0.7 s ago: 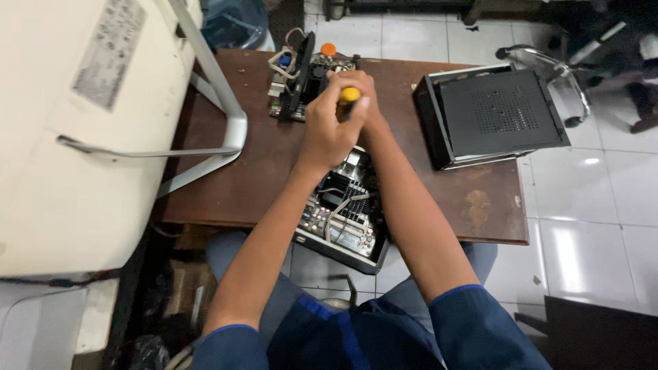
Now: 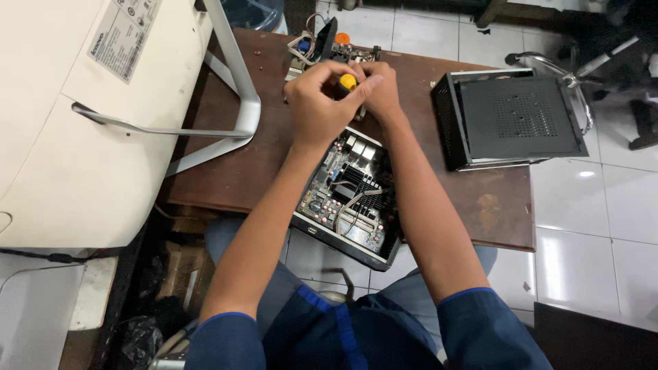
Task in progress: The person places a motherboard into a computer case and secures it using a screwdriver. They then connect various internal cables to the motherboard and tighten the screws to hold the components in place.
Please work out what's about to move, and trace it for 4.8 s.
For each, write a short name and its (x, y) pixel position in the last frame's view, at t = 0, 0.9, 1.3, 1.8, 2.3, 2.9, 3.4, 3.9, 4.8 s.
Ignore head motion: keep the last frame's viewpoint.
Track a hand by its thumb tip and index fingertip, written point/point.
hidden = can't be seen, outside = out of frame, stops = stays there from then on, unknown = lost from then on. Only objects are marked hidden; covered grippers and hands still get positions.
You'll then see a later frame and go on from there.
yellow and black screwdriver: (347, 84) (351, 77) (342, 93) (380, 111) (348, 100) (346, 86) (373, 85) (362, 80) (364, 102)
left hand: (377, 77)/(355, 80) (370, 69)/(366, 67) (374, 96)/(354, 109) (410, 119)/(405, 115) (390, 92)/(361, 111) (384, 81)/(388, 82) (394, 77)/(407, 71) (388, 73)/(385, 74) (383, 121)/(377, 117)
right hand: (350, 62)/(364, 85) (352, 72)/(365, 88) (351, 80)/(368, 86) (350, 65)/(352, 90) (349, 67)/(368, 87) (344, 82)/(355, 94) (350, 76)/(351, 88) (347, 77)/(345, 70) (373, 103)/(354, 91)

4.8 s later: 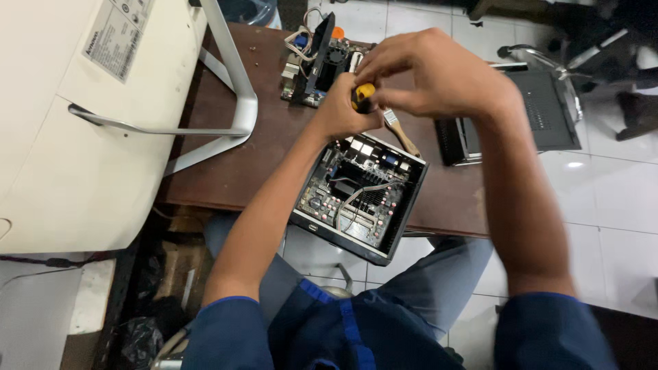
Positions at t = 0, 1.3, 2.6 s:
yellow and black screwdriver: (363, 98) hidden (330, 101)
left hand: (382, 116)/(376, 112) (367, 95)/(362, 108) (358, 100)/(340, 122)
right hand: (373, 98)/(353, 87) (335, 92)/(350, 89) (347, 56)/(340, 87)

